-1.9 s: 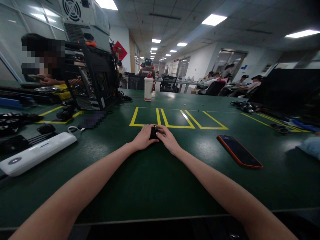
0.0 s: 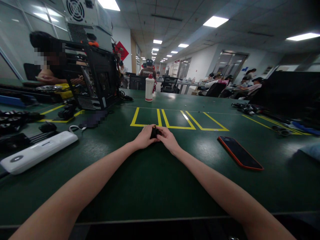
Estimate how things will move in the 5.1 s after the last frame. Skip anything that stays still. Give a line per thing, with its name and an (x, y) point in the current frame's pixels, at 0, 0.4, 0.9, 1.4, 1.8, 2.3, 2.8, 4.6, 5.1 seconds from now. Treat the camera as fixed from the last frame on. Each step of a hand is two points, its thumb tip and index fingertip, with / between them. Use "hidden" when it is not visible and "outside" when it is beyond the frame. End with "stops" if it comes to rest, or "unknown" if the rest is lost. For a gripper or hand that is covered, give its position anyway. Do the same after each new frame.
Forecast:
right hand: (158, 136)/(156, 127) (158, 134)/(157, 127) (159, 134)/(157, 130) (158, 135)/(159, 133) (159, 135)/(157, 131) (159, 134)/(156, 129) (162, 136)/(161, 129) (183, 192)/(179, 179) (219, 177)/(217, 169)

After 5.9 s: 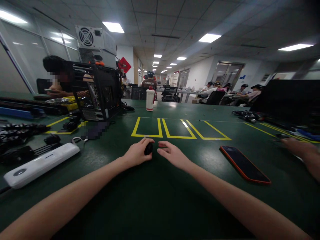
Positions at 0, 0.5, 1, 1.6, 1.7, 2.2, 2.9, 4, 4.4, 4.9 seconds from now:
small black computer mouse: (149, 148) (155, 143) stops
left hand: (151, 154)/(154, 143) (159, 150)/(159, 133) stops
right hand: (159, 152)/(158, 144) (157, 145)/(156, 135) (158, 140)/(157, 137) (159, 142)/(158, 138) (159, 141)/(158, 138) (159, 144)/(158, 139) (158, 144)/(157, 140) (159, 140)/(158, 140) stops

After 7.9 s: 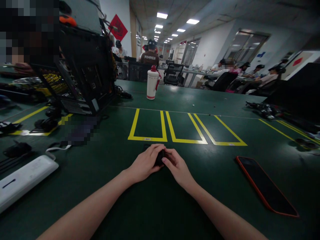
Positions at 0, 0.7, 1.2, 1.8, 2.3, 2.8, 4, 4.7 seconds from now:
small black computer mouse: (159, 158) (159, 157) (159, 157) (159, 158) (160, 158) (157, 164) (154, 177) (154, 178)
left hand: (161, 167)/(166, 147) (161, 166)/(166, 147) (161, 166)/(167, 147) (162, 166)/(166, 148) (162, 167)/(166, 148) (160, 172)/(164, 154) (158, 185)/(161, 165) (158, 185)/(162, 166)
right hand: (164, 161)/(162, 152) (164, 160)/(163, 152) (164, 160)/(163, 151) (165, 159)/(163, 151) (165, 159)/(163, 152) (163, 165)/(162, 160) (159, 183)/(159, 173) (160, 182)/(161, 174)

